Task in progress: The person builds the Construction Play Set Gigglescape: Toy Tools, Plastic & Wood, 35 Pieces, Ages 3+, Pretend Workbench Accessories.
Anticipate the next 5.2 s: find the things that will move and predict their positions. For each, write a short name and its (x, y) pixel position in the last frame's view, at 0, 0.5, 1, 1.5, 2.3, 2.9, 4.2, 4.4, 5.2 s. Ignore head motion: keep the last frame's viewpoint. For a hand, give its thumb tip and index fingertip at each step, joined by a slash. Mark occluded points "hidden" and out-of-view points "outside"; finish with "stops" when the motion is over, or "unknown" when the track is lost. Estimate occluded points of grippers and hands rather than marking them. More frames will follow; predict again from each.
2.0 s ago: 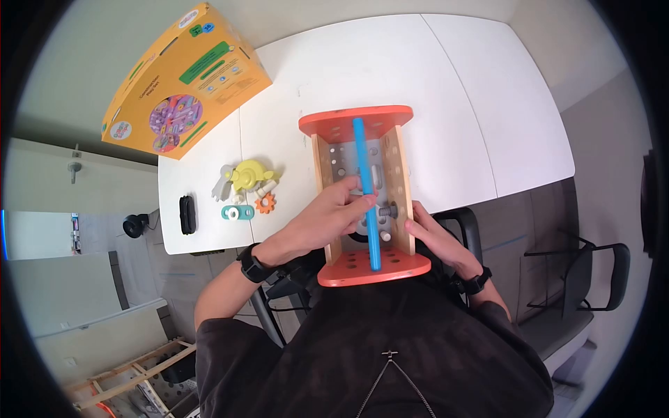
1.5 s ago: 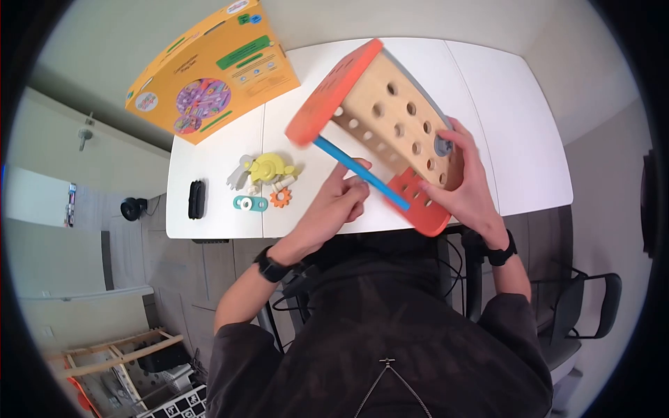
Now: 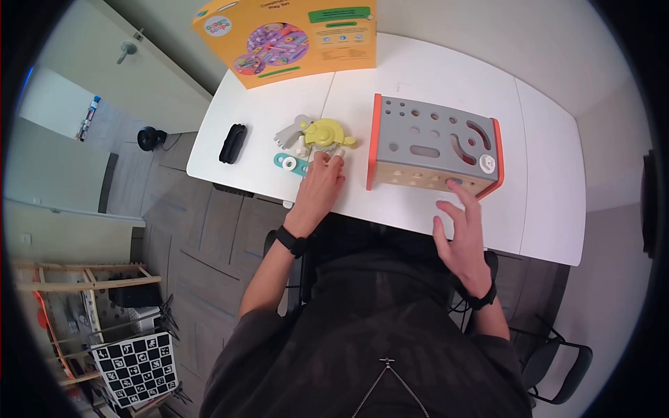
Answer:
orange gear: hidden hidden (368, 203) (392, 195) (415, 200) (415, 196) (425, 187) (426, 188) (432, 187)
white toy bolt: (339, 154) (350, 169) (363, 189) (383, 204) (415, 197) (417, 192) (426, 192) (428, 193) (433, 193)
white toy bolt: (302, 148) (302, 148) (302, 148) (302, 148) (302, 148) (302, 148) (302, 148) (310, 146) (347, 136)
left hand: (340, 177)/(339, 164) (346, 178)/(341, 167) (361, 213)/(364, 196) (385, 220)/(382, 196) (409, 208)/(419, 171) (416, 199)/(418, 151) (391, 172)/(395, 143) (309, 155)/(305, 139) (337, 146)/(332, 135)
right hand: (436, 220)/(439, 203) (384, 224)/(378, 220) (369, 204)/(353, 193) (404, 194)/(388, 183) (418, 206)/(410, 189) (421, 202)/(420, 187) (422, 195)/(431, 181) (420, 197)/(435, 182) (473, 211)/(487, 199)

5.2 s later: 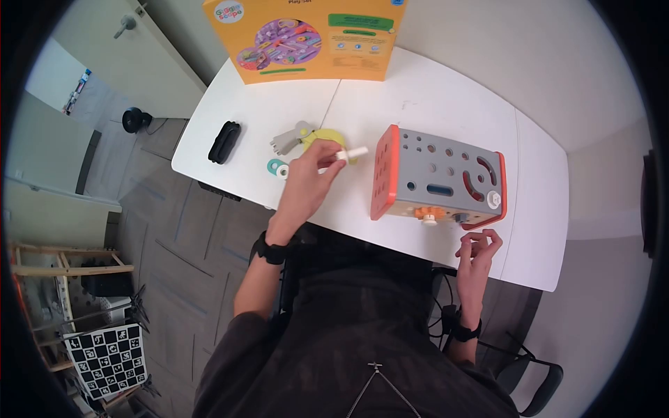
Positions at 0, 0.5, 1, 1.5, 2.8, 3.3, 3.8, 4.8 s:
wooden toy toolbox with red ends: (441, 177) (441, 178) (442, 179) (444, 188) (426, 202) (426, 197) (439, 196) (433, 197)
orange gear: (429, 213) (427, 214) (424, 213) (438, 154) hidden hidden hidden hidden
white toy bolt: (430, 219) (427, 220) (424, 220) (443, 147) (416, 165) (413, 172) (423, 171) (417, 171)
white toy bolt: (352, 154) (379, 148) hidden hidden (374, 206) (376, 204) (392, 203) (381, 204)
white toy nut: (283, 171) (283, 171) (283, 171) (283, 171) (284, 172) (389, 171) (423, 191) (406, 209)
left hand: (341, 162)/(337, 150) (371, 150)/(374, 133) (382, 128)/(395, 129) (375, 152)/(382, 144) (290, 176)/(276, 163) (387, 186)/(389, 157) (416, 204)/(426, 180) (382, 181)/(371, 161)
right hand: (466, 241)/(481, 231) (469, 235)/(481, 222) (464, 229)/(465, 221) (506, 226)/(508, 209) (497, 196)/(495, 181) (495, 184)/(490, 176) (488, 205)/(492, 187) (408, 217)/(411, 210)

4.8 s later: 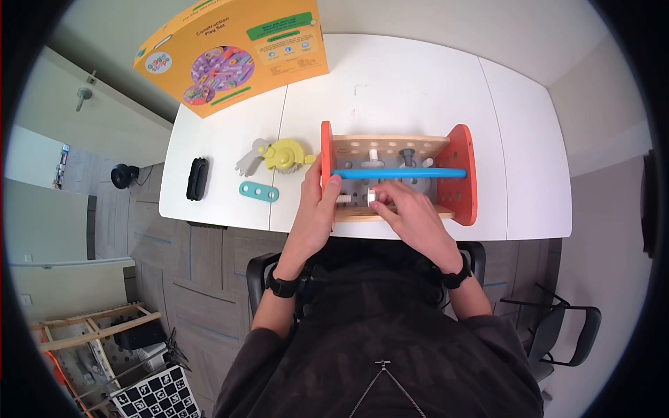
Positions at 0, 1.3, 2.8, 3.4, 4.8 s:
white toy nut: (371, 196) (355, 203) hidden hidden hidden
left hand: (334, 177)/(324, 158) (339, 194)/(334, 169) stops
right hand: (375, 204)/(378, 195) (357, 205)/(362, 195) (342, 195)/(349, 194) (346, 204)/(349, 198) (343, 194)/(348, 192)

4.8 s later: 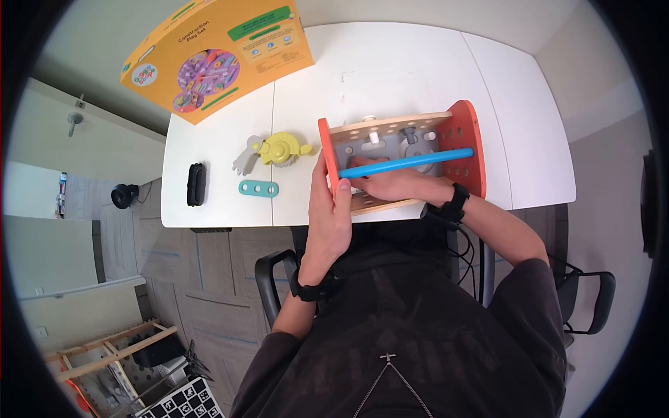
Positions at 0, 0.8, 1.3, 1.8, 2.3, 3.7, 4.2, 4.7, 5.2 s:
right hand: (343, 179)/(348, 178) (345, 184)/(345, 177) (350, 184)/(350, 178) (346, 189)/(344, 180) (347, 188)/(342, 179) (349, 185)/(349, 171) (350, 190)/(344, 180) (351, 189)/(348, 182) (480, 157)/(474, 140)

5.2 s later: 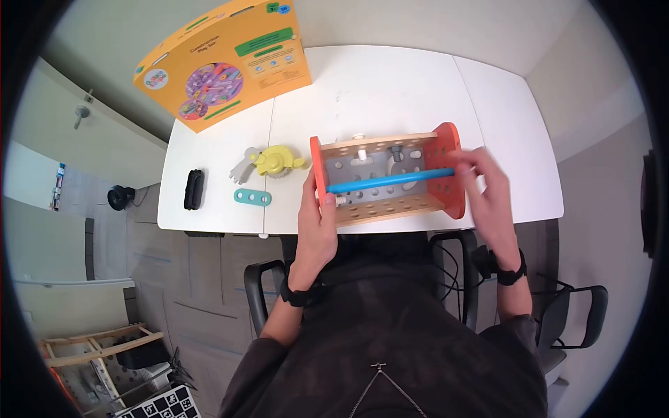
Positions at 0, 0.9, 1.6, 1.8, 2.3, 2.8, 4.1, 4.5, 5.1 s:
wooden toy toolbox with red ends: (387, 177) (390, 151) (392, 151) (394, 162) (387, 155) stops
orange gear: hidden (372, 119) (375, 125) (378, 150) (373, 189) stops
white toy bolt: (361, 145) (372, 112) (374, 119) (379, 150) (374, 195) stops
white toy bolt: (341, 200) (348, 153) hidden hidden hidden (314, 140) stops
yellow and gray toy circular saw: (270, 161) (270, 161) (270, 161) (270, 161) (270, 161) (274, 161) (335, 131) stops
left hand: (328, 194)/(319, 169) (340, 181)/(327, 163) (334, 162)/(318, 135) (337, 200)/(315, 157) (330, 209)/(327, 177) (247, 175)/(243, 148) (338, 128)/(335, 87) (302, 137)/(306, 94) (247, 198)/(248, 183)
right hand: (456, 168)/(452, 154) (462, 141)/(447, 131) (466, 153)/(445, 144) (469, 180)/(451, 160) (445, 186)/(434, 185) (463, 168)/(456, 148) (377, 126)/(351, 96) (381, 128)/(351, 104) (399, 156)/(384, 144)

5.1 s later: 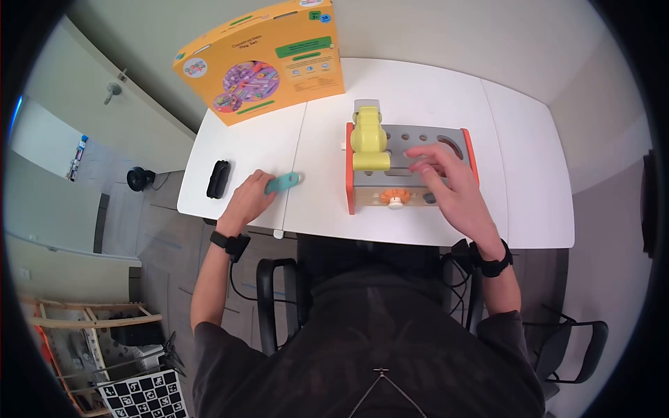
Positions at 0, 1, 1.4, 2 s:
teal three-hole strip: (282, 183) (370, 170) stops
left hand: (271, 194)/(273, 180) (350, 173)/(351, 140) (357, 177)/(363, 151) (359, 200)/(359, 183)
right hand: (422, 168)/(409, 156) (390, 189)/(391, 165) stops

